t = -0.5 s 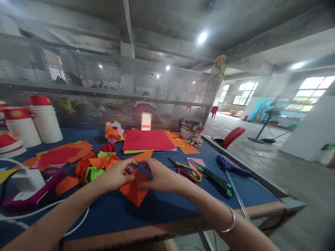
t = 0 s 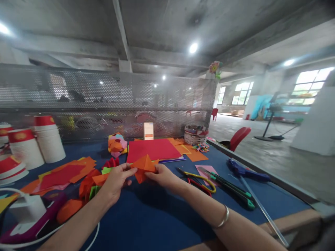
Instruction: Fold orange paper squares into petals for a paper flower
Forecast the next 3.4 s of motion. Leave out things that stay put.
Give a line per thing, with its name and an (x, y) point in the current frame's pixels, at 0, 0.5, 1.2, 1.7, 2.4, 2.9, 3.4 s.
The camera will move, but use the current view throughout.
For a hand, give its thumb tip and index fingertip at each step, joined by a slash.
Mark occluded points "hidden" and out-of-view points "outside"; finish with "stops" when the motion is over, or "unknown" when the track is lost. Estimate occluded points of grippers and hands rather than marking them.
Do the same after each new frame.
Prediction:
folded orange paper petal: (143, 167) (142, 167) (141, 172) stops

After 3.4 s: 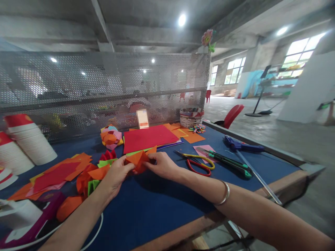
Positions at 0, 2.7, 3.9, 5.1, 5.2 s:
folded orange paper petal: (138, 162) (141, 155) (143, 154) (146, 159) (144, 158)
right hand: (140, 164)/(142, 162) (143, 156)/(144, 156) (142, 156)/(142, 156) stops

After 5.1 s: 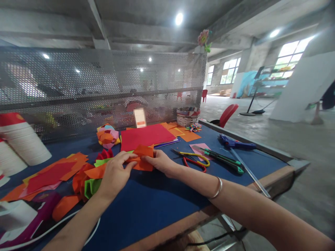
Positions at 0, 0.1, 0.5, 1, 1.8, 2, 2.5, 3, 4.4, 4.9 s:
folded orange paper petal: (143, 158) (141, 156) (139, 162) (140, 160) (141, 161) (141, 162) (139, 165) (140, 166) (138, 155) (137, 161)
left hand: (138, 158)/(135, 156) (137, 157)/(133, 157) (137, 158)/(132, 158) (137, 157)/(133, 155) (139, 160)/(136, 156) (139, 159)/(136, 154) (139, 158)/(134, 150) (141, 159)/(136, 149) (138, 161)/(136, 164) unknown
right hand: (137, 156)/(137, 155) (137, 156)/(137, 156) (135, 161)/(135, 160) (137, 160)/(138, 158) (139, 163)/(141, 160) (140, 163)/(141, 160) (136, 169)/(138, 166) (135, 171)/(138, 167) unknown

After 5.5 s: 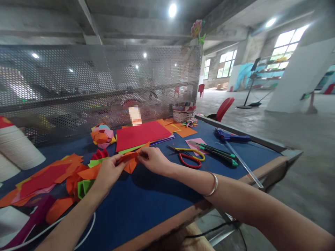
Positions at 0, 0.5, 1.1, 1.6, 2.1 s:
folded orange paper petal: (129, 162) (128, 161) (129, 159) (133, 157) (134, 156)
left hand: (131, 157)/(129, 158) (129, 153)/(128, 153) (130, 158)/(130, 159) (134, 156)/(134, 157) (137, 159)/(136, 161)

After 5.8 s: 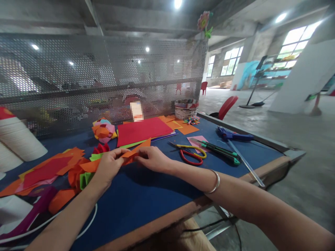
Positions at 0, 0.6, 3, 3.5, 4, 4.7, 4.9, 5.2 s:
folded orange paper petal: (129, 156) (130, 159) (129, 153) (132, 148) (135, 142) (91, 158) (93, 164) (93, 164)
left hand: (131, 150)/(130, 150) (133, 154)/(131, 154) (133, 153)/(131, 154) (130, 151)/(129, 154) (141, 159)/(135, 166) (145, 173)/(137, 175) (145, 171)/(137, 174) (145, 169)/(136, 175)
right hand: (131, 159)/(134, 160) (131, 157)/(134, 155) (134, 156)/(136, 154) (136, 154)/(138, 151) (138, 149)/(141, 146) (101, 149)/(103, 143) (112, 144)/(114, 140) (137, 149)/(137, 143)

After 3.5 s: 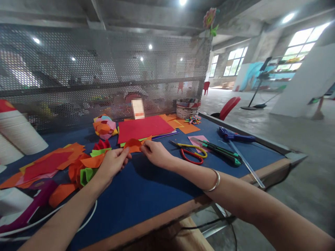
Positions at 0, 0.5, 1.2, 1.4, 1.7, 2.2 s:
folded orange paper petal: (132, 146) (136, 139) (92, 154) (93, 160) stops
left hand: (131, 149)/(129, 151) (142, 157)/(135, 164) (145, 170)/(137, 172) (146, 169)/(137, 172) (146, 167)/(136, 172) (143, 163)/(135, 167)
right hand: (136, 152)/(139, 148) (139, 147)/(142, 144) (102, 145)/(104, 140) (113, 141)/(115, 137) (138, 146)/(138, 141) (144, 144)/(145, 138)

